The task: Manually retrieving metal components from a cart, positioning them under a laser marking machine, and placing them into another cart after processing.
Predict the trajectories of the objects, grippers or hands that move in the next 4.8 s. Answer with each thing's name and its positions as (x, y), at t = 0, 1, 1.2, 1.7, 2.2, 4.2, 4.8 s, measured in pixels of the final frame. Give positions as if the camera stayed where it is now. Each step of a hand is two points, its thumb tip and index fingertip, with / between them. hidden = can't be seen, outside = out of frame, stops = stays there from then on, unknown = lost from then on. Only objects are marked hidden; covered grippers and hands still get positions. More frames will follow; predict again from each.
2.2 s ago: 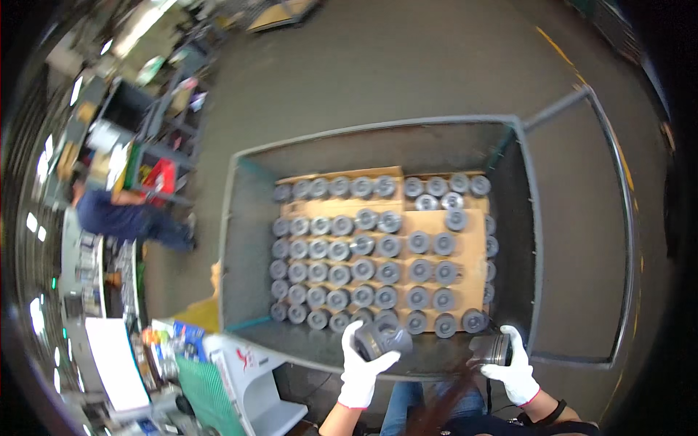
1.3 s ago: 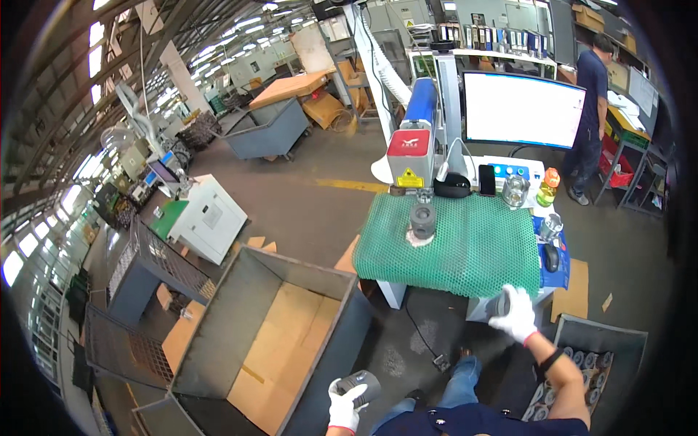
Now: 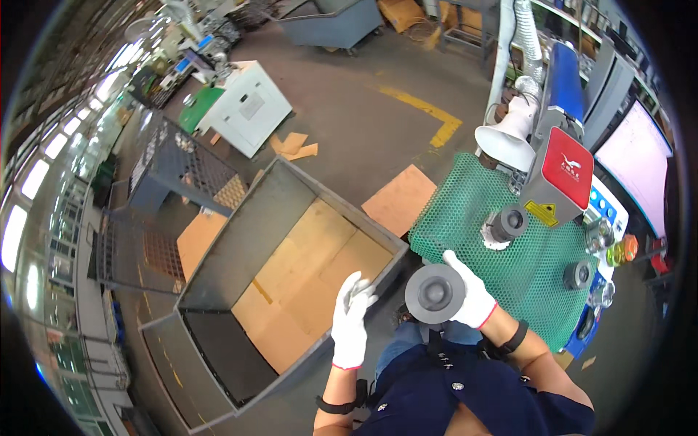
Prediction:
gray metal piston: (435, 293) (479, 309) (490, 315) (501, 310) (513, 314) (236, 365) (229, 353)
gray metal piston: (508, 223) (508, 223) (508, 223) (508, 223) hidden (214, 399) (209, 383)
left hand: (360, 296)/(358, 276) (413, 234)/(412, 228) (433, 249)/(433, 238) (424, 239)/(413, 230) (493, 248)/(502, 231) (221, 401)/(224, 384) (213, 380)/(214, 368)
right hand: (452, 253)/(430, 266) (509, 282)/(486, 283) (516, 292)/(493, 292) (526, 289)/(512, 288) (544, 294)/(527, 292) (232, 387)/(233, 367) (221, 371)/(224, 356)

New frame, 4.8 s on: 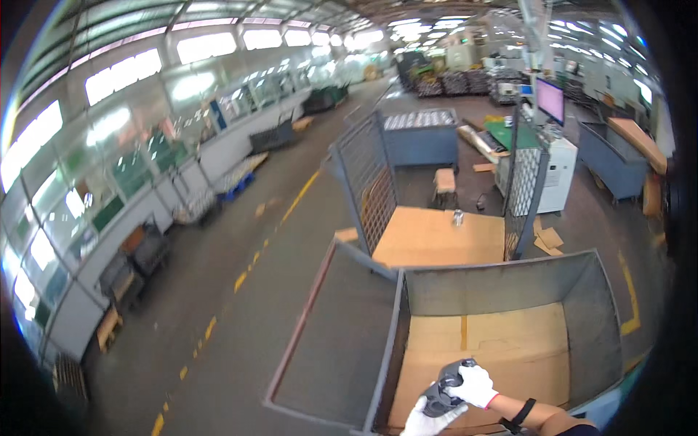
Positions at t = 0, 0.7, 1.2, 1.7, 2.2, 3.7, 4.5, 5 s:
gray metal piston: (457, 375) (455, 352) (429, 332) (420, 323) (420, 324) hidden hidden hidden
gray metal piston: (440, 399) (441, 368) (421, 345) (413, 337) (417, 340) hidden hidden hidden
left hand: (458, 400)/(460, 385) (395, 385)/(371, 367) (379, 402)/(365, 391) (374, 417)/(362, 405) (375, 407)/(356, 399) outside/(541, 433) unknown
right hand: (445, 390)/(458, 375) (446, 364)/(452, 355) (426, 337)/(426, 334) (414, 326)/(415, 325) (415, 346)/(416, 345) unknown

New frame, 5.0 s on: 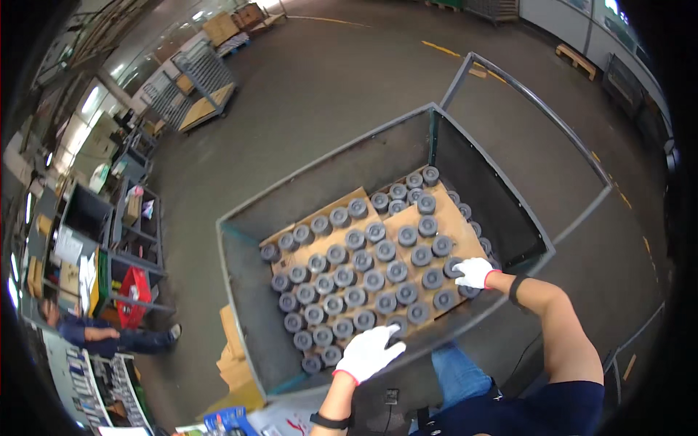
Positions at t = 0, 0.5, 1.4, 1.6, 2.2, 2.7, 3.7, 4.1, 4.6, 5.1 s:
gray metal piston: (428, 227) (428, 227) (428, 299) (399, 432) outside outside outside stops
gray metal piston: (442, 246) (441, 252) (462, 237) (411, 320) outside outside outside stops
left hand: (404, 346)/(394, 327) (432, 240)/(430, 225) (448, 313)/(411, 292) (420, 426)/(378, 431) outside outside outside outside (434, 301)/(422, 288) (434, 220)/(423, 198)
right hand: (456, 284)/(455, 270) (442, 259)/(434, 245) (460, 255)/(461, 220) (422, 337)/(404, 297) outside outside outside (414, 416)/(399, 407) (459, 284)/(459, 269) (449, 286)/(437, 274)

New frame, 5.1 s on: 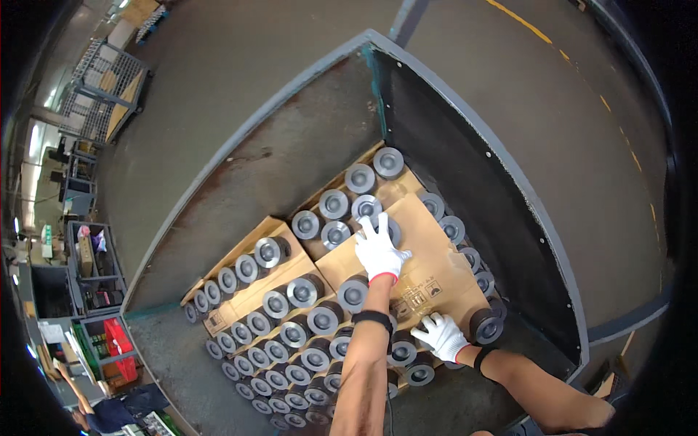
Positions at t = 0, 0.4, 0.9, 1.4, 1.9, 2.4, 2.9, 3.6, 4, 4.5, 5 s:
gray metal piston: (384, 231) (413, 274) outside outside outside stops
gray metal piston: (429, 332) (447, 321) (425, 388) outside outside stops
gray metal piston: (486, 326) (486, 326) (486, 326) (486, 326) (486, 326) (486, 326) (486, 326) (489, 324) (482, 317) outside hidden
gray metal piston: (454, 360) (454, 360) (454, 360) (454, 360) (454, 360) (454, 360) (454, 360) (454, 360) (454, 360) (454, 360) (457, 343)
left hand: (409, 251)/(388, 214) (430, 296)/(392, 258) outside outside outside outside outside outside outside outside unknown
right hand: (434, 344)/(417, 329) (441, 333)/(440, 306) (433, 397)/(425, 360) outside outside outside outside/(430, 426) (489, 342)/(480, 310) (480, 335)/(475, 302) unknown

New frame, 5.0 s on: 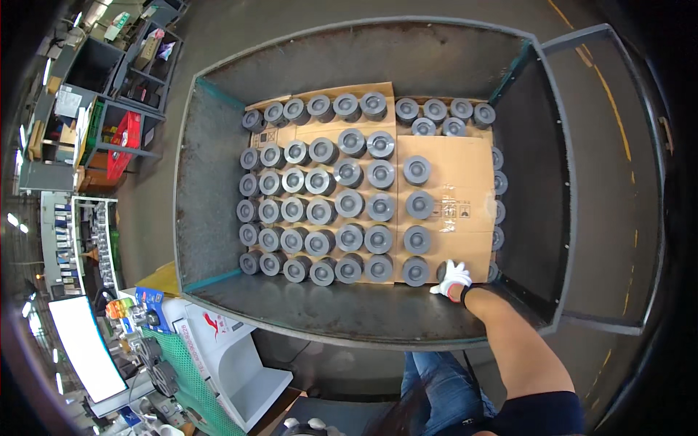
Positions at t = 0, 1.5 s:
gray metal piston: (309, 431) outside
gray metal piston: (448, 274) (197, 409)
left hand: outside/(284, 414) outside
right hand: (436, 289)/(454, 260) (203, 407)/(191, 409)

